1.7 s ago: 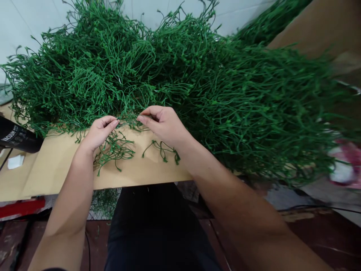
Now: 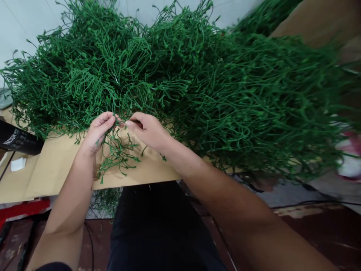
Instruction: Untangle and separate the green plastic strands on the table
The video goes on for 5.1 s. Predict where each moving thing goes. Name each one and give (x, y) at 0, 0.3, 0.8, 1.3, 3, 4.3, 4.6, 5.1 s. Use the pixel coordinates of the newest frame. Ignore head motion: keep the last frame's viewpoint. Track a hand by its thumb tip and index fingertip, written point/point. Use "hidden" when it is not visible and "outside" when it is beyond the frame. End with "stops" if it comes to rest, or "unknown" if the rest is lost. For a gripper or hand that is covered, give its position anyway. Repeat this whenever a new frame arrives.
green plastic branching sprig: (117, 151) (118, 152) (122, 157) (128, 154) (129, 146) (130, 150) (118, 146) (126, 143)
left hand: (118, 118)/(117, 120) (118, 114)/(117, 119) (116, 115)/(115, 120) (120, 117)/(120, 122) (121, 112)/(120, 117) (117, 117)/(119, 120) (100, 117)/(101, 118) (111, 115)/(114, 116)
right hand: (125, 124)/(129, 127) (126, 126)/(137, 134) (121, 142)/(126, 151) (133, 139)/(142, 151) (187, 95)/(185, 84) (130, 138)/(130, 148) (145, 134)/(142, 150) (161, 116)/(154, 123)

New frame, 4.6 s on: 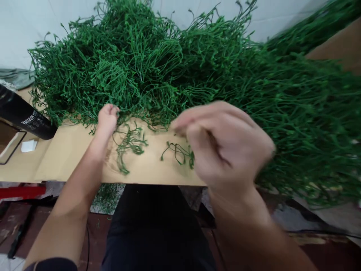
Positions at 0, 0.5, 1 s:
green plastic branching sprig: (130, 142) (140, 140) (141, 143)
left hand: (117, 110)/(119, 111) (130, 109)/(133, 111) (136, 104)/(135, 105)
right hand: (187, 129)/(177, 146) (196, 115)/(184, 122) (182, 123)/(173, 129)

